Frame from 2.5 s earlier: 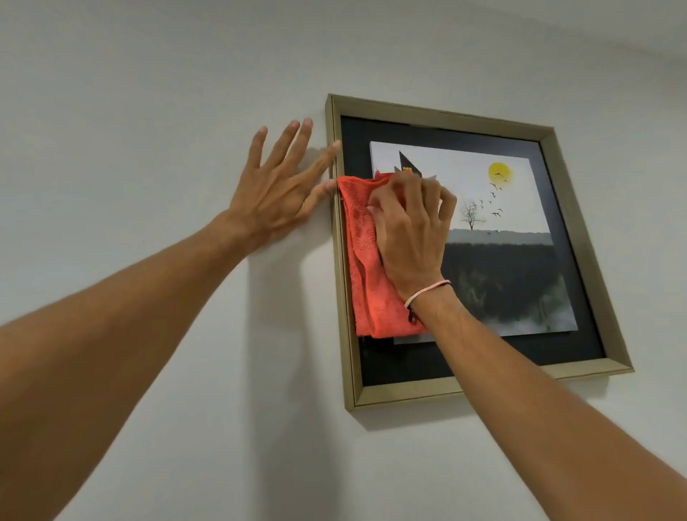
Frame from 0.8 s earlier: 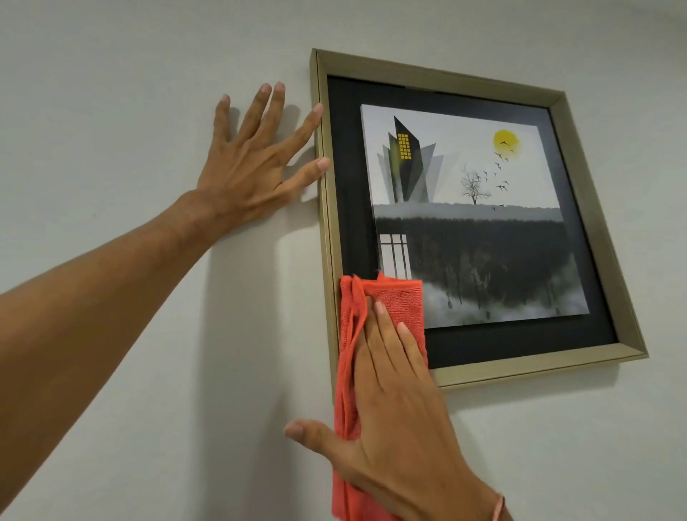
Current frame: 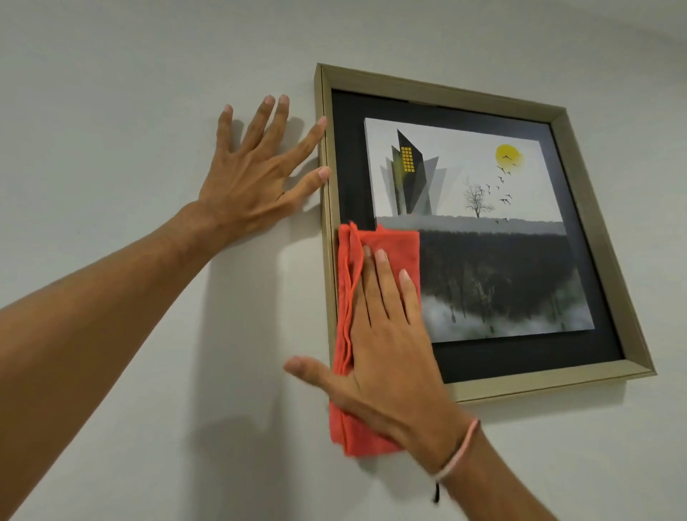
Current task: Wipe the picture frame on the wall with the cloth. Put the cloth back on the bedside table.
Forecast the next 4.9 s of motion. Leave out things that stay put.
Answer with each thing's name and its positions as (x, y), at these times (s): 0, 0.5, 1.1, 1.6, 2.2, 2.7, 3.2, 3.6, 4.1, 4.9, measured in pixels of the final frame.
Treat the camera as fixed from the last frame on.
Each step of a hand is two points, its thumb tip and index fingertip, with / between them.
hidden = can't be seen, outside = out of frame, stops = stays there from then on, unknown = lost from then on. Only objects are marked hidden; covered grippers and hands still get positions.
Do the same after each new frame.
folded red cloth: (376, 338) (374, 349) (385, 406) (368, 246) (396, 459) (417, 482) (419, 477) outside hidden hidden
left hand: (321, 170)/(318, 113) (321, 171)/(317, 115) (323, 173)/(319, 116) (321, 176)/(318, 116) (322, 174)/(318, 115) (323, 175)/(316, 117) (285, 388)/(255, 322) unknown
right hand: (286, 363)/(363, 254) (282, 359)/(348, 249) (294, 424)/(354, 305) (291, 239)/(344, 170) (298, 508)/(355, 349) (380, 412)/(373, 360) (394, 380)/(429, 351) outside unknown

